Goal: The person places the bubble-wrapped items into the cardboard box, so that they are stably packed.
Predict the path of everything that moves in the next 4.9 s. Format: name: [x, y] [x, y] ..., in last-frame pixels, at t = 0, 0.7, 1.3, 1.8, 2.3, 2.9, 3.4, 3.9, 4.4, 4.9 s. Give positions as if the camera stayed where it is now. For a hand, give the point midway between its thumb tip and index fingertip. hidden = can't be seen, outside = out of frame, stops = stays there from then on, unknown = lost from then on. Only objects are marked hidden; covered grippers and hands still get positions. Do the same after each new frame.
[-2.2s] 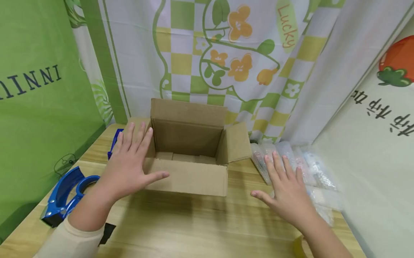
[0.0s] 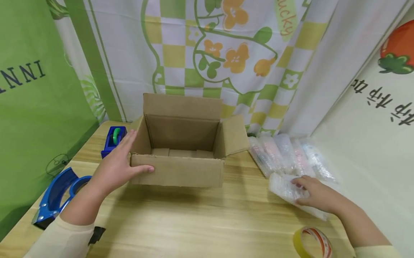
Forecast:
bubble-wrapped item with red marks: [296, 193] [279, 148] [261, 112] [229, 98] [196, 101] [181, 115] [181, 155] stops
right hand: [292, 190] [285, 149] [268, 115] [237, 100] [204, 103] [186, 115] [195, 111] [243, 106] [280, 133] [297, 169]

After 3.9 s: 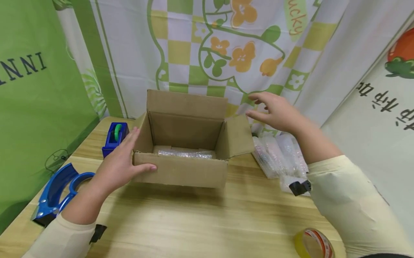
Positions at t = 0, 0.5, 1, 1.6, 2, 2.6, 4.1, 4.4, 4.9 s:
bubble-wrapped blue and white item: [294, 185] [294, 185] [294, 185] [308, 186] [306, 185] [299, 145] [201, 96] [187, 102] [189, 147]
right hand: [249, 106] [286, 135] [301, 171] [303, 186] [302, 183] [302, 147] [210, 97] [195, 102] [195, 99]

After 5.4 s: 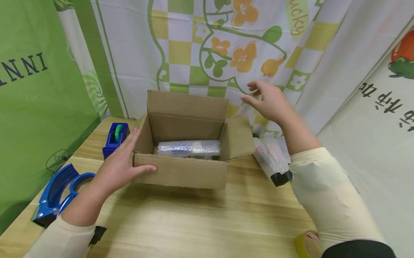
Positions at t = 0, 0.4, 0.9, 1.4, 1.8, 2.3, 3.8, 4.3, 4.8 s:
bubble-wrapped pink and blue item: [265, 158] [265, 158] [265, 158] [266, 159] [269, 154] [266, 122] [197, 120] [185, 155] [185, 155]
right hand: [246, 93] [264, 118] [263, 148] [266, 153] [269, 148] [277, 126] [207, 120] [232, 101] [265, 113]

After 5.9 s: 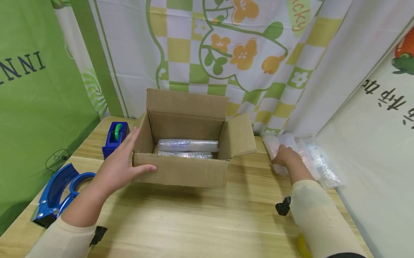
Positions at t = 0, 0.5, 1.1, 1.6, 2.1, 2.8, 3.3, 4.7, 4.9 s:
bubble-wrapped pale pink item: [276, 153] [276, 146] [272, 121] [248, 95] [207, 105] [188, 148] stops
bubble-wrapped white item: [289, 142] [289, 142] [289, 142] [289, 142] [289, 142] [289, 142] [289, 142] [285, 139] [280, 129]
right hand: [278, 155] [281, 146] [281, 124] [263, 104] [227, 110] [248, 99] [284, 120] [292, 138] [290, 129]

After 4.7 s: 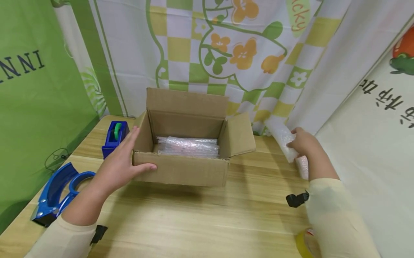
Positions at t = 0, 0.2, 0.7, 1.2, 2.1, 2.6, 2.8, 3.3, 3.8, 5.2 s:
bubble-wrapped white item: [285, 138] [279, 128] [260, 103] [203, 112] [186, 148] stops
bubble-wrapped pink item: [303, 167] [303, 167] [303, 167] [303, 167] [303, 167] [303, 167] [303, 167] [302, 159] hidden [201, 118]
right hand: [291, 138] [289, 128] [274, 103] [221, 113] [216, 122] [281, 110] [295, 132] [301, 156] unknown

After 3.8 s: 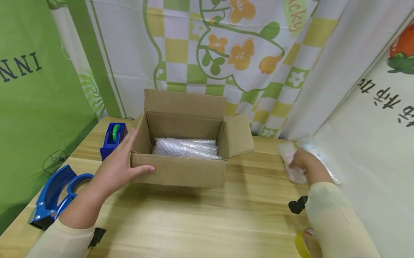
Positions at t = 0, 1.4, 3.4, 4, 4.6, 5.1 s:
bubble-wrapped pink item: hidden [197, 119] [185, 148] stops
bubble-wrapped light blue item: [322, 159] [322, 159] [322, 159] [312, 164] [299, 147] [274, 108]

